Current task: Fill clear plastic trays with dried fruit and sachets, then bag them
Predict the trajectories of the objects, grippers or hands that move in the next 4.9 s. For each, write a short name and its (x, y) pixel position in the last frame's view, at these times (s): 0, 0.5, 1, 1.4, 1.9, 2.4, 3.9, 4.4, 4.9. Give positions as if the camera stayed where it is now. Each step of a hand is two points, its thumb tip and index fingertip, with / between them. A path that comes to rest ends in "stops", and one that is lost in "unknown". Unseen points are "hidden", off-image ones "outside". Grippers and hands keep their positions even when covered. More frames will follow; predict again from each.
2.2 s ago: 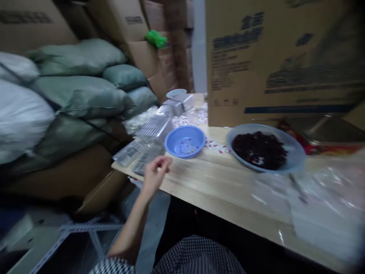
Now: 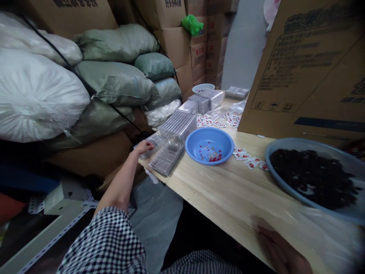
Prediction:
clear compartment tray: (149, 145) (149, 143) (154, 145) (244, 196) (241, 204) (243, 201) stops
left hand: (156, 147)/(152, 150) (154, 147)/(153, 148) (145, 138)/(147, 138) (228, 183)/(228, 188) (242, 173)/(242, 174) (217, 162)/(218, 160) (263, 200)/(260, 200) (219, 159)/(224, 160) unknown

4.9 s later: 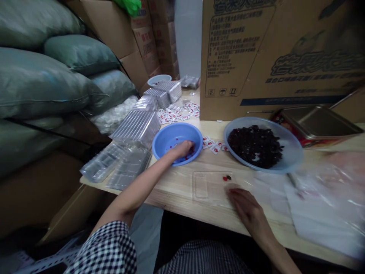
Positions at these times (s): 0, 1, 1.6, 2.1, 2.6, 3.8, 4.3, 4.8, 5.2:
red dried fruit piece: hidden (183, 140) (205, 163) (224, 183) stops
red dried fruit piece: hidden hidden hidden hidden hidden (231, 200) (228, 197) (228, 192) (228, 192)

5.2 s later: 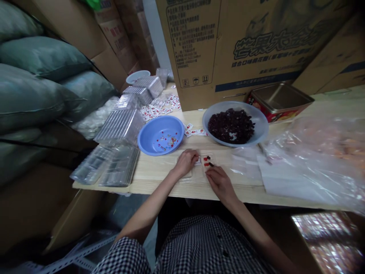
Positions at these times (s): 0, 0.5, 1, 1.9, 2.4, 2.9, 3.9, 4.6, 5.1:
orange dried mango pieces: hidden hidden hidden (361, 158) outside (213, 170) (185, 166) (184, 167) (188, 167)
left hand: (197, 158)/(198, 159) (204, 134)/(203, 131) (201, 170)/(200, 168) (201, 170)/(200, 164) (203, 170)/(202, 166) (207, 173)/(213, 168) (182, 171)/(181, 169) (183, 172)/(184, 166) (184, 167)/(188, 161)
right hand: (209, 175)/(205, 175) (203, 171)/(199, 165) (208, 185)/(203, 181) outside outside (220, 171)/(217, 165) (185, 170)/(187, 158) (188, 169)/(184, 167) (204, 169)/(197, 164)

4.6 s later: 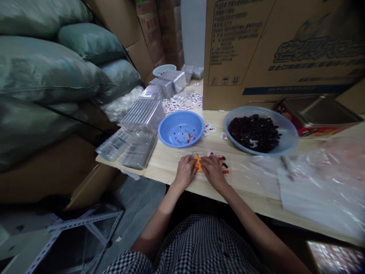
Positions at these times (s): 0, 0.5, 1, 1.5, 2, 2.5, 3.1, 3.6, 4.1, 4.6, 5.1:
clear plastic lid: hidden hidden hidden (140, 148) (136, 151) (136, 149) (136, 152) (138, 151) (173, 154) (213, 168) (216, 160)
left hand: (197, 168)/(198, 162) (199, 163)/(204, 159) (194, 155)/(195, 154) (145, 150)/(142, 155) (143, 152)/(142, 157) (146, 155)/(144, 158) (143, 154)/(144, 159) (138, 158)/(140, 156) (153, 168)/(155, 169) (198, 164)/(194, 155) (209, 158)/(203, 155)
right hand: (203, 166)/(198, 163) (220, 169)/(213, 163) (267, 186)/(265, 184) (225, 179)/(223, 170) (224, 180)/(222, 172) (226, 182)/(224, 175) (226, 182)/(224, 175) (226, 184)/(225, 176) (229, 182)/(229, 166) (238, 167)/(237, 168) (227, 168)/(226, 157)

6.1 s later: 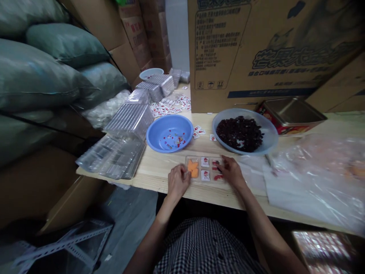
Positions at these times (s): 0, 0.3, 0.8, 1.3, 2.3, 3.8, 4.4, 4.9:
clear compartment tray: (205, 169) (204, 172) (211, 177) (202, 174) (198, 174) (225, 182) (226, 189) (221, 190)
clear plastic lid: (205, 167) (204, 172) (213, 177) (203, 174) (199, 174) (228, 182) (228, 189) (223, 191)
small clear plastic bag: hidden (252, 172) (252, 172) (255, 169) (256, 171) (247, 178) (245, 179) (233, 182)
orange dried mango pieces: (193, 168) (192, 171) (199, 180) (193, 179) (191, 177) (216, 183) (214, 193) (210, 192)
white and red sachet: (205, 161) (204, 164) (211, 168) (202, 166) (199, 164) (228, 171) (227, 180) (222, 181)
white and red sachet: (205, 175) (204, 179) (216, 183) (209, 179) (206, 177) (235, 188) (233, 197) (227, 198)
red dried fruit piece: (214, 163) (214, 167) (224, 165) (212, 162) (209, 159) hidden hidden hidden
dark dried fruit piece: (217, 162) (218, 166) (227, 164) (215, 159) (212, 157) hidden hidden hidden
red dried fruit piece: (214, 168) (214, 172) (225, 172) (215, 167) (212, 164) hidden hidden hidden
red dried fruit piece: (216, 177) (215, 182) (228, 182) (220, 175) (217, 172) hidden hidden hidden
left hand: (189, 173)/(186, 171) (191, 172)/(188, 169) (203, 181)/(203, 175) (197, 180)/(196, 174) (194, 179)/(194, 171) (221, 186)/(220, 178) (220, 195)/(217, 187) (215, 194)/(212, 185)
right hand: (217, 163)/(220, 156) (220, 169)/(223, 159) (236, 171)/(238, 162) (246, 182)/(249, 181) (263, 182)/(270, 182) (256, 188)/(257, 194) (252, 182)/(250, 183) (242, 178)/(238, 175)

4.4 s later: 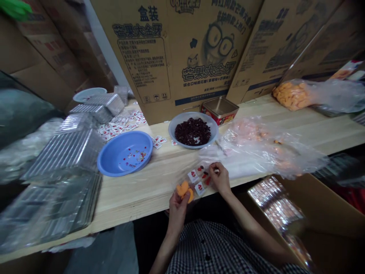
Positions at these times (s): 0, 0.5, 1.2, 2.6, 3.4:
clear compartment tray: (195, 183) (192, 187) (186, 187) (189, 179) (184, 178)
clear plastic lid: (195, 183) (192, 186) (186, 187) (189, 179) (184, 178)
small clear plastic bag: (206, 168) (200, 175) (191, 182) (190, 179) (184, 179)
orange dried mango pieces: (185, 192) (182, 193) (178, 195) (179, 189) (177, 188)
white and red sachet: (193, 175) (190, 178) (184, 178) (186, 173) (180, 171)
white and red sachet: (200, 187) (197, 191) (193, 190) (196, 181) (190, 178)
left hand: (190, 191)/(187, 185) (186, 193)/(183, 185) (184, 194)/(182, 189) (184, 201)/(184, 193) (164, 192)/(161, 192)
right hand: (210, 168)/(210, 169) (204, 168)/(202, 167) (190, 172)/(188, 176) (181, 191)/(176, 193) (175, 218)/(173, 191)

